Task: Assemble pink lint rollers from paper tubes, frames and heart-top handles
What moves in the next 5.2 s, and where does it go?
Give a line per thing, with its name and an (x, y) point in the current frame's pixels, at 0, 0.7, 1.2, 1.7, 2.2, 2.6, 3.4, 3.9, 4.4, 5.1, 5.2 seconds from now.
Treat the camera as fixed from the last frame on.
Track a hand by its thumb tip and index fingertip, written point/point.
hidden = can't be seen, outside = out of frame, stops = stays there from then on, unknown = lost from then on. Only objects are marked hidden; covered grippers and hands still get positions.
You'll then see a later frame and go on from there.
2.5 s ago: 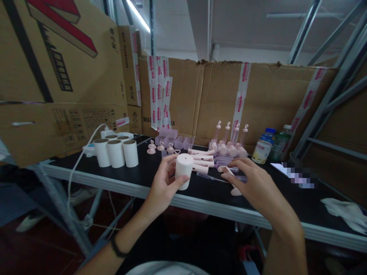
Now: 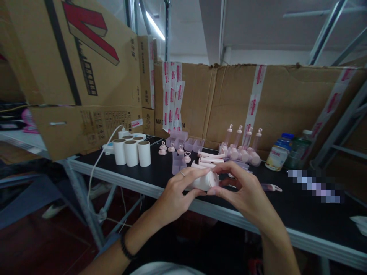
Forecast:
white paper roll: (202, 181) (204, 182) (202, 181) (193, 171) (174, 161) (172, 162) (170, 170) (170, 167) stops
round pink end cap: (213, 180) (214, 181) (216, 181) (226, 170) hidden hidden hidden hidden hidden hidden hidden
left hand: (203, 190)/(211, 173) (204, 190)/(213, 175) (204, 190)/(212, 174) (198, 176)/(193, 156) (167, 155)/(173, 151) (166, 156)/(170, 151) (165, 163)/(170, 158) (164, 160)/(170, 157) (165, 159)/(169, 156) stops
right hand: (210, 190)/(213, 176) (210, 191)/(214, 176) (210, 190)/(216, 176) (223, 170)/(232, 163) (195, 187)/(185, 177) (193, 187)/(184, 178) (187, 189)/(182, 186) (185, 190)/(180, 188) (193, 191)/(179, 188) (182, 198)/(172, 193) (183, 197)/(170, 192)

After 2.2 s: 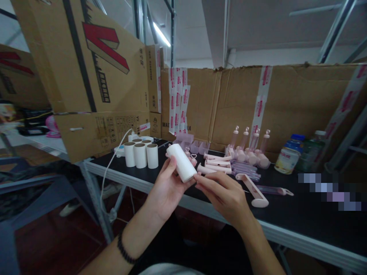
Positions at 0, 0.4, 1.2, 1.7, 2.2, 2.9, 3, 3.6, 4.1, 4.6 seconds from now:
white paper roll: (182, 163) (180, 164) (178, 171) (178, 169) (177, 168) (176, 168) (176, 168) (115, 145) (95, 143) (96, 143)
round pink end cap: hidden hidden hidden hidden hidden hidden hidden (172, 155) (169, 161) (167, 165)
left hand: (175, 157)/(181, 153) (174, 158)/(178, 153) (173, 165)/(177, 160) (172, 162)/(178, 159) (173, 161)/(177, 158) (172, 161)/(176, 157) (171, 161)/(175, 157) (105, 138)/(112, 135) (85, 136)/(91, 133) (82, 134)/(92, 133)
right hand: (202, 188)/(193, 178) (200, 188)/(192, 179) (195, 190)/(190, 187) (193, 192)/(188, 189) (200, 192)/(187, 189) (191, 199)/(180, 193) (191, 198)/(179, 192) (172, 161)/(171, 158) (162, 162)/(161, 162) (163, 162)/(163, 154)

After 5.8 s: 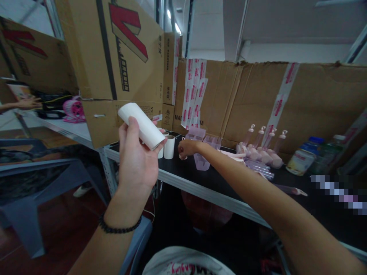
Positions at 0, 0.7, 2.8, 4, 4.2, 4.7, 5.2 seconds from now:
white paper roll: (142, 126) (159, 146) (169, 144) stops
pink roller frame: (268, 185) (268, 185) (268, 185) (268, 185) (268, 185) (350, 154) (228, 159)
translucent purple handle: (285, 189) (285, 189) (285, 189) (285, 189) (284, 187) (301, 172) (216, 171)
pink heart-top cap: (300, 192) (300, 192) hidden hidden hidden (283, 185) hidden
left hand: (135, 116)/(137, 116) (167, 146)/(158, 140) unknown
right hand: (182, 159)/(180, 155) (181, 141)/(181, 138) (258, 160)/(252, 159) (284, 190)/(275, 180) (282, 191)/(275, 181) (316, 172)/(301, 164) (263, 169)/(254, 167)

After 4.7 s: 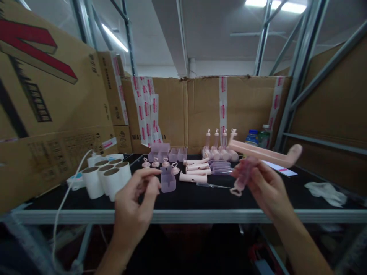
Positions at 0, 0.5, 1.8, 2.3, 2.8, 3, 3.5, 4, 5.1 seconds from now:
pink roller frame: (264, 154) (178, 186) hidden (163, 201) (181, 199) (188, 198) (195, 202) (202, 213) (203, 216)
translucent purple handle: (244, 174) (164, 207) hidden hidden hidden (170, 199) hidden hidden hidden
clear-handled screwdriver: (211, 185) hidden (208, 186) (263, 166) (255, 185) (255, 179) (249, 178) (247, 182) (239, 182)
left hand: (157, 179)/(162, 175) (184, 195)/(190, 195) unknown
right hand: (253, 171)/(244, 165) (214, 184)/(208, 182) (213, 188)/(210, 187) (242, 176)/(244, 168) (254, 186)/(260, 180) (254, 181)/(256, 178) (247, 181)/(244, 177) (250, 181)/(245, 182) (247, 178)/(242, 179)

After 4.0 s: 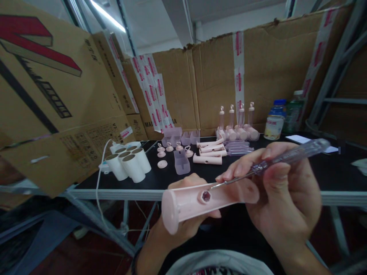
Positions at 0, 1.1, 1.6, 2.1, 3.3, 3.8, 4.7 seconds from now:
pink roller frame: (209, 199) (211, 202) (210, 203) (208, 204) (191, 175) (249, 160) (240, 162)
translucent purple handle: hidden hidden hidden hidden hidden (166, 173) (186, 159)
pink heart-top cap: hidden hidden hidden hidden hidden (169, 192) (206, 146)
clear-handled screwdriver: (272, 163) (258, 163) (256, 160) (245, 160) (262, 150) (262, 156) (259, 155)
left hand: (218, 210)/(213, 217) (227, 213)/(213, 222) (227, 210)/(210, 225) (225, 211)/(212, 212) (196, 185)/(192, 185) (169, 160)/(173, 156) (186, 164)/(174, 167)
right hand: (277, 160)/(268, 162) (270, 156)/(262, 159) (270, 156)/(255, 156) (254, 151)/(245, 154) (237, 165)/(230, 152) (256, 166)/(257, 161) (261, 149)/(259, 146)

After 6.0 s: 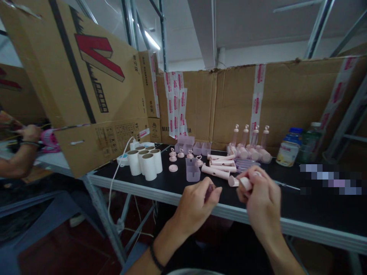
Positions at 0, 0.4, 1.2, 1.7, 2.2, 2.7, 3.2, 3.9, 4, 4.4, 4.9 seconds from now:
translucent purple handle: (209, 191) (181, 170) (181, 171) (174, 168) (174, 168) (174, 168) (174, 168) hidden hidden hidden hidden
pink heart-top cap: (247, 182) (220, 178) (207, 173) stops
assembled pink lint roller with heart handle: (232, 149) (232, 149) (232, 149) (232, 149) (234, 144) (236, 120) (215, 186) (177, 163) stops
pile of pink roller frames: (221, 165) (221, 165) (221, 165) (221, 165) (221, 165) (221, 165) (219, 164) (218, 162) (218, 161) (218, 151) (219, 150)
left hand: (219, 188)/(215, 196) (189, 173)/(187, 169) (186, 175)/(185, 172) (197, 180)/(197, 180) (225, 201)/(227, 204) (258, 215)/(261, 207) (217, 175)/(213, 165) (177, 153)/(175, 154) stops
right hand: (251, 173)/(244, 185) (217, 178)/(221, 182) (238, 167)/(232, 162) (241, 141)/(245, 143) (232, 134)/(236, 136) (245, 106)/(245, 111) (214, 153)/(217, 161) (218, 169)/(213, 163) (220, 167)/(215, 162) (225, 159)/(219, 155) (245, 178)/(238, 170)

